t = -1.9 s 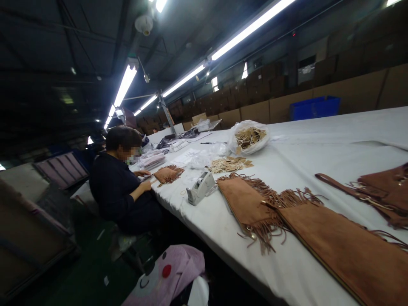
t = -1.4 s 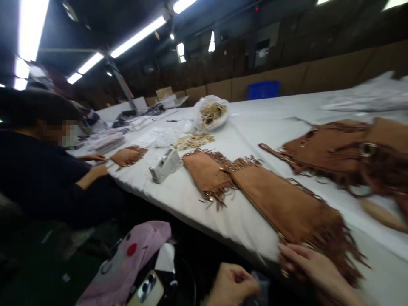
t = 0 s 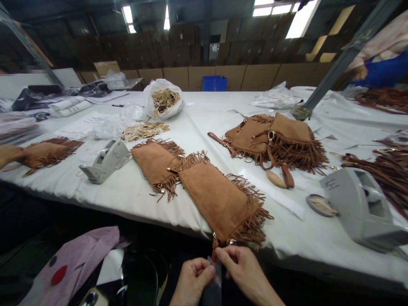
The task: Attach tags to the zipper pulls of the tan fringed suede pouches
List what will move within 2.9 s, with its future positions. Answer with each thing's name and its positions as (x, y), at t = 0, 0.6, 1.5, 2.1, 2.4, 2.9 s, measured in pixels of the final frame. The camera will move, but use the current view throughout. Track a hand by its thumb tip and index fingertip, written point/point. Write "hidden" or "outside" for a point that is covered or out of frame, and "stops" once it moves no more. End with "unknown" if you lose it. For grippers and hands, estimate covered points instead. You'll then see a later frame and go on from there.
small clear plastic sleeve: (214, 279) (206, 270) (208, 257) (202, 258) (203, 257) (207, 244)
left hand: (214, 265)/(214, 274) (210, 250)/(209, 259) (213, 235)/(212, 240) (208, 234)/(207, 241) (204, 237)/(208, 245) (205, 245)/(208, 239)
right hand: (217, 246)/(219, 259) (222, 240)/(209, 236) (224, 243)/(216, 234) (207, 239)/(209, 248) stops

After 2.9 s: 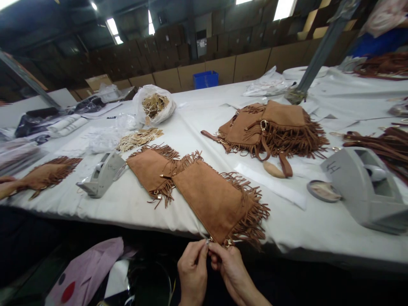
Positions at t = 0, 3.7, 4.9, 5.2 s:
left hand: (206, 247)/(208, 240) (209, 244)/(211, 255) (210, 250)/(216, 260) (209, 249)/(213, 263)
right hand: (208, 241)/(210, 250) (325, 241)/(325, 246) (209, 245)/(216, 261) (210, 247)/(216, 263)

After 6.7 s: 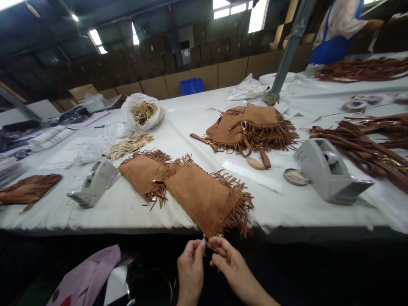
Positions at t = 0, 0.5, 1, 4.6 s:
tan fringed suede pouch: (201, 198) (201, 199) (207, 193) (142, 145)
tan fringed suede pouch: (261, 118) (261, 118) (261, 118) (207, 130)
left hand: (203, 242)/(204, 246) (201, 243)/(201, 244) (190, 246)/(200, 245) unknown
right hand: (211, 255)/(209, 244) (207, 243)/(202, 226) (219, 222)/(213, 207) (216, 125)/(219, 122)

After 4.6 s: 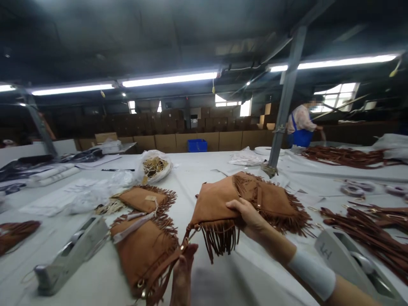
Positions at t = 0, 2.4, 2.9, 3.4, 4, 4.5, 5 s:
tan fringed suede pouch: (215, 204) hidden (226, 280) (224, 280) (200, 266) (200, 263) (200, 261)

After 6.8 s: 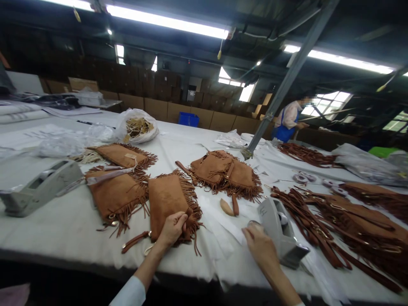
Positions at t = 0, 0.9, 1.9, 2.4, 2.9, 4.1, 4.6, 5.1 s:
tan fringed suede pouch: (168, 202) (167, 201) (168, 215) (170, 216) (171, 214) (171, 215) (171, 212) (167, 212)
long clear plastic sleeve: (229, 224) (219, 232) (210, 262) (216, 265) (221, 254) (228, 252) (229, 246) (179, 281)
left hand: (187, 214)/(184, 227) (188, 212)/(187, 221) (209, 243)/(209, 256) (208, 240)/(207, 253) (199, 269)/(201, 286) (189, 268)/(193, 267) (176, 261)/(181, 258) (156, 249)/(160, 246)
right hand: (246, 227)/(245, 232) (228, 228)/(226, 229) (202, 269)/(200, 279) (205, 271)/(203, 277) (216, 250)/(213, 252) (209, 251)/(204, 258) (193, 255)/(191, 261) (168, 260)/(164, 251)

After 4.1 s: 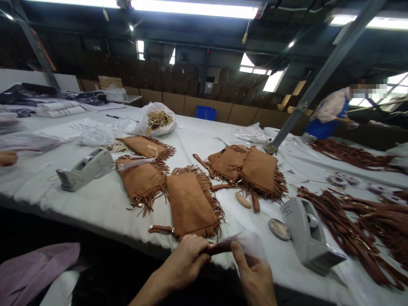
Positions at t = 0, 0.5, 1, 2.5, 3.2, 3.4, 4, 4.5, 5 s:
long clear plastic sleeve: (250, 247) (252, 240) (200, 264) (156, 274) (158, 275) (166, 263) (157, 280) (152, 284) (148, 292)
left hand: (209, 254)/(213, 254) (197, 246)/(201, 244) (178, 233)/(181, 231) (174, 250)/(173, 258) (177, 244)/(175, 252) (176, 239)/(175, 251) (172, 244)/(173, 250) (166, 240)/(165, 251) (160, 249)/(166, 260)
right hand: (230, 242)/(224, 249) (215, 243)/(211, 249) (190, 244)/(185, 235) (185, 244)/(178, 236) (183, 240)/(173, 239) (183, 236)/(177, 232) (177, 236)/(177, 241) (181, 233)/(180, 251) (161, 243)/(167, 259)

